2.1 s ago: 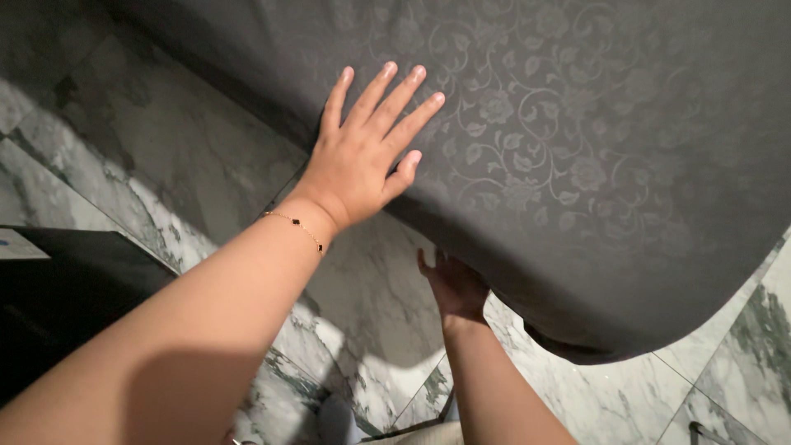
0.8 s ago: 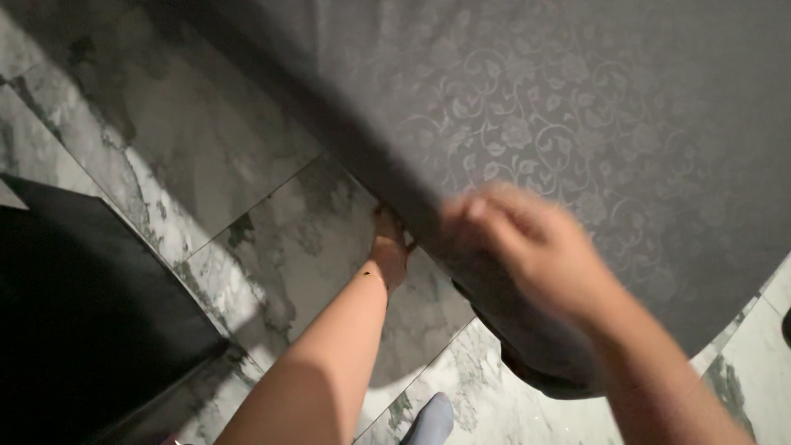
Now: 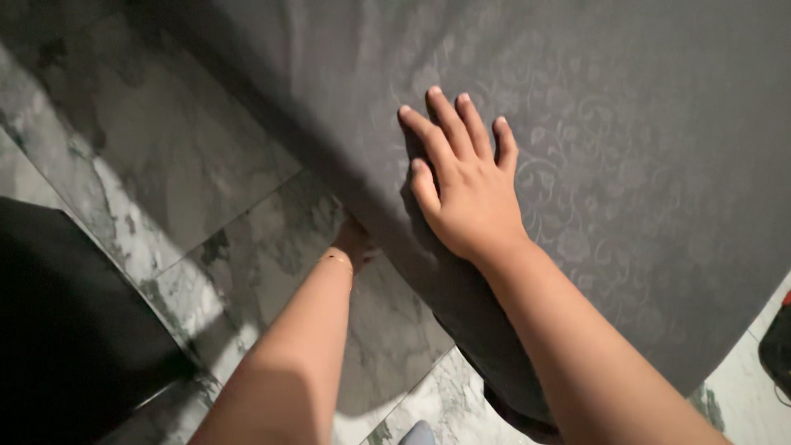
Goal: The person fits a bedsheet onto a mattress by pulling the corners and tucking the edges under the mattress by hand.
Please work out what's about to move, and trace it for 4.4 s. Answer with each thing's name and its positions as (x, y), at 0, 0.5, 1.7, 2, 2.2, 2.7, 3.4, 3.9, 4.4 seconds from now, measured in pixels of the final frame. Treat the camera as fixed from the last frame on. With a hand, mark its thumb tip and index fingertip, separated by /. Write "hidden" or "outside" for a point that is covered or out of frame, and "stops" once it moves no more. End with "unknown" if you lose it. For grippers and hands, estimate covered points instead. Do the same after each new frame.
dark gray floral bedsheet: (556, 161) (527, 15) outside outside outside outside outside outside outside
left hand: (341, 194)/(366, 196) (226, 132)/(204, 114) outside (134, 14)/outside (119, 22)/(111, 9) (116, 70)/(119, 64) (136, 84)/(100, 41) (218, 153)/(207, 136) (345, 179)/(353, 181)
right hand: (420, 168)/(411, 112) (386, 142)/(392, 80) outside outside outside (257, 123)/(252, 101) (291, 140)/(272, 114) (299, 142)/(284, 118) (299, 136)/(295, 117)

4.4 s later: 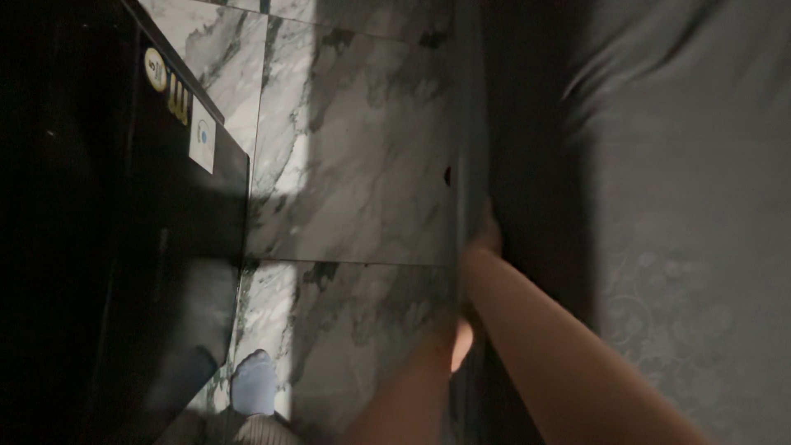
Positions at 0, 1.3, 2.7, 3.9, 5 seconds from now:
dark gray floral bedsheet: (655, 185) outside outside outside outside
left hand: (472, 318)/(474, 319) (438, 91)/(447, 85) outside outside outside
right hand: (463, 246)/(470, 225) (527, 138)/(524, 111) outside outside outside

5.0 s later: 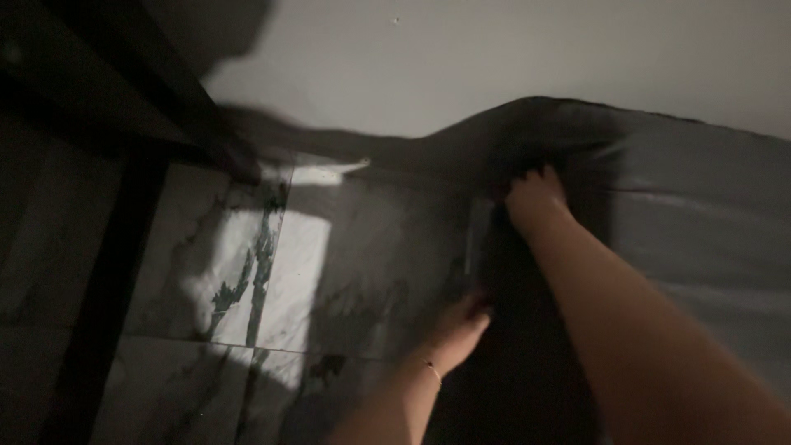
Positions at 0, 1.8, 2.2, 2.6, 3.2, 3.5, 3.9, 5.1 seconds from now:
dark gray floral bedsheet: (655, 247) (747, 303) (756, 341) (725, 324) (701, 308) (701, 302) (758, 319) (787, 368)
left hand: (485, 310)/(477, 295) (507, 205)/(509, 219) (525, 205)/(507, 177) (533, 160)/(545, 161) (515, 155)/(514, 155) (526, 176)/(527, 182) (479, 231)/(473, 227) (480, 296)/(470, 290)

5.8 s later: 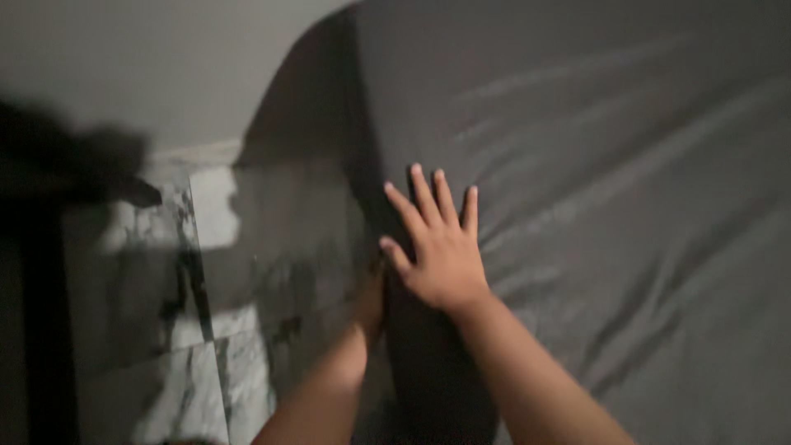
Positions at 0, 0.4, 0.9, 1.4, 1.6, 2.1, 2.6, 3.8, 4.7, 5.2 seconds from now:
dark gray floral bedsheet: (593, 210) (585, 280) (602, 292) (630, 315) (650, 333) outside outside outside outside outside
left hand: (385, 270)/(402, 266) (383, 278)/(414, 275) (395, 311)/(410, 308) (405, 322)/(422, 317) (379, 315)/(381, 301) (405, 372)/(404, 351) outside/(428, 424) outside/(427, 424) outside outside
right hand: (384, 242)/(393, 185) (377, 253)/(381, 205) (381, 255)/(385, 212) (392, 274)/(392, 224) (416, 313)/(420, 263) (462, 414)/(473, 364) outside/(479, 435) outside outside outside

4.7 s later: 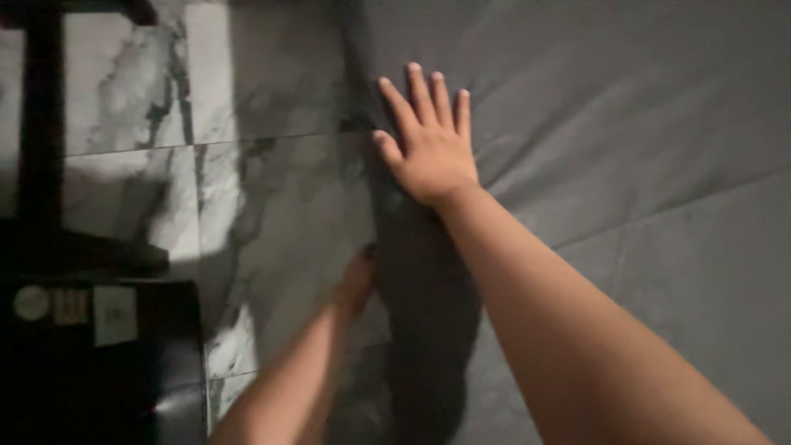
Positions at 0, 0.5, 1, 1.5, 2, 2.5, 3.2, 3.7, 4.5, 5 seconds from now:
dark gray floral bedsheet: (606, 198) (568, 204) (575, 221) (636, 276) (649, 345) (726, 424) outside outside outside outside
left hand: (381, 247)/(379, 241) (360, 247)/(344, 240) (388, 266)/(389, 279) (393, 334)/(406, 328) (436, 368)/(450, 362) outside/(421, 425) outside (393, 421)/(372, 389) outside outside
right hand: (378, 134)/(387, 77) (381, 146)/(391, 87) (380, 152)/(392, 94) (375, 250)/(394, 185) (388, 315)/(398, 259) (420, 431)/(434, 365) outside/(445, 401) outside outside outside

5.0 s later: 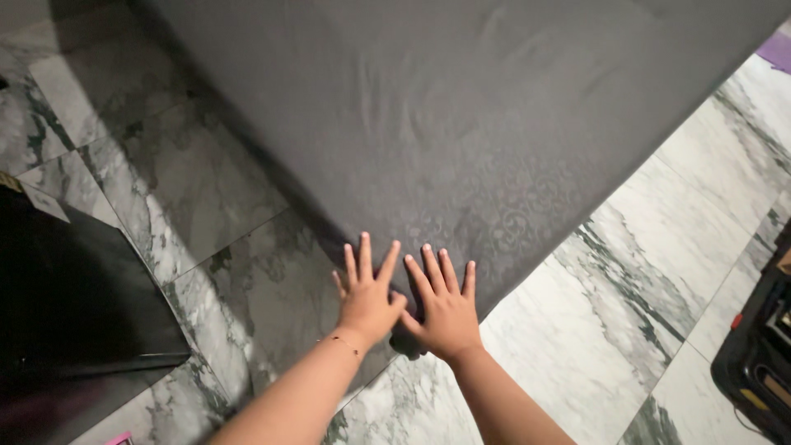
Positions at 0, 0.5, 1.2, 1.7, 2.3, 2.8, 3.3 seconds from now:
dark gray floral bedsheet: (445, 111) (455, 188) (445, 208) (434, 233) (445, 198) (448, 203) (483, 69)
left hand: (397, 298)/(393, 242) (411, 320)/(420, 251) (404, 295)/(426, 245) (401, 299)/(420, 239) (406, 293)/(419, 238) (395, 308)/(414, 258) (420, 329)/(440, 261)
right hand: (400, 305)/(411, 254) (416, 333)/(429, 269) (422, 318)/(425, 262) (418, 325)/(430, 263) (425, 318)/(425, 261) (436, 341)/(446, 280) (608, 355)/(652, 293)

